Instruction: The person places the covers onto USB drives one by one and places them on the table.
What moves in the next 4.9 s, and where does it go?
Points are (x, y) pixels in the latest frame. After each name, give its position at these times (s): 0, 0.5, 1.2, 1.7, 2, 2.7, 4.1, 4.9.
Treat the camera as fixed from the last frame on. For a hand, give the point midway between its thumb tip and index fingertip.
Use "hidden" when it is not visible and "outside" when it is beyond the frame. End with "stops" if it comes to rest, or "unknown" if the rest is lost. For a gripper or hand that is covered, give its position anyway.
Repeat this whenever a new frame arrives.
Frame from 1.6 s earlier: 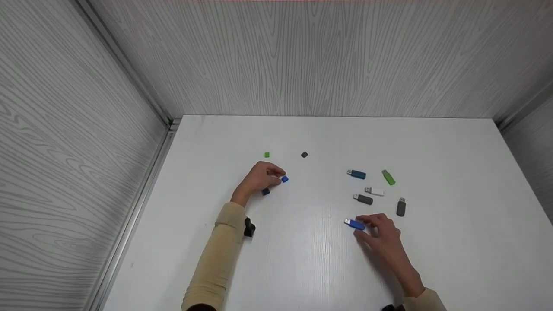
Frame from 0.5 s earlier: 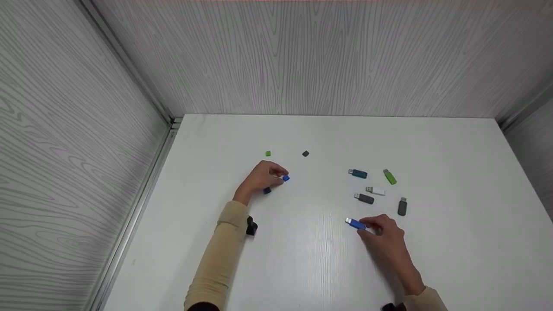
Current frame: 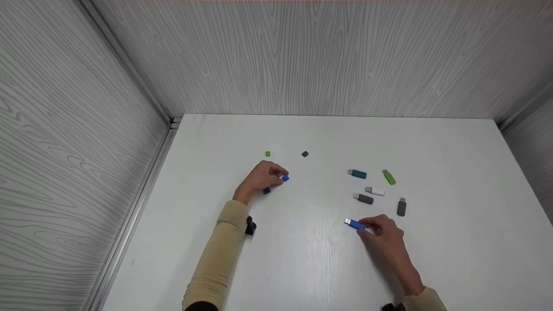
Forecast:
blue USB cap: (285, 178) (286, 178) (285, 179) (285, 178) (284, 177) (283, 175) (285, 181) (293, 190)
left hand: (281, 174) (282, 174) (281, 174) (282, 174) (281, 173) (280, 172) (283, 178) (290, 187)

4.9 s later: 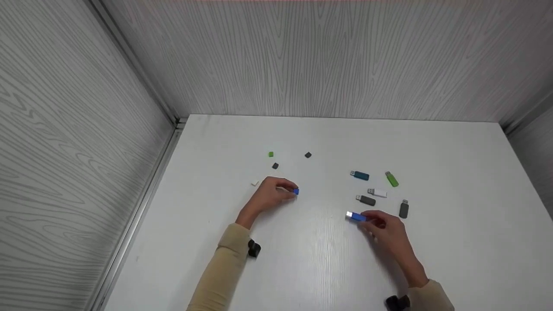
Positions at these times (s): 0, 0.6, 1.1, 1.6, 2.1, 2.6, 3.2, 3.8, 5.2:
blue USB drive: (356, 217) (354, 216) (352, 217) (347, 214) (343, 214) (339, 213) (336, 214) (333, 214) (331, 215)
blue USB cap: (296, 191) (301, 198) (307, 202) (310, 207) (313, 209) (316, 210) (318, 211) stops
left hand: (293, 187) (300, 194) (304, 199) (307, 204) (310, 205) (313, 206) (315, 207) stops
right hand: (358, 214) (356, 215) (353, 214) (349, 213) (344, 211) (340, 210) (336, 211) (333, 211) (331, 213)

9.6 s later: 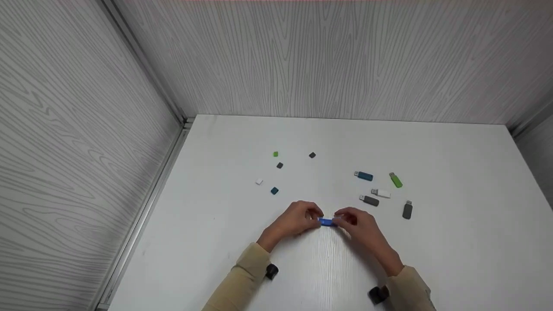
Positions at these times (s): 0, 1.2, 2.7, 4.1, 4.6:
left hand: (317, 215) (315, 205) (311, 202) (307, 199) (305, 194)
right hand: (331, 214) (342, 208) (366, 201) (372, 198) (372, 198)

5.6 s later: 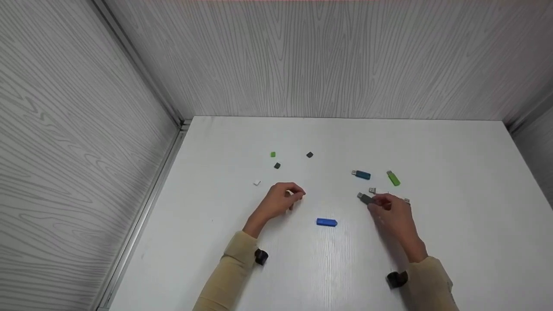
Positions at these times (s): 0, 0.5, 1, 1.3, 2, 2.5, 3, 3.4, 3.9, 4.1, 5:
left hand: (300, 190) (299, 188) (294, 184) (290, 183) (280, 173) (277, 170) (274, 165) stops

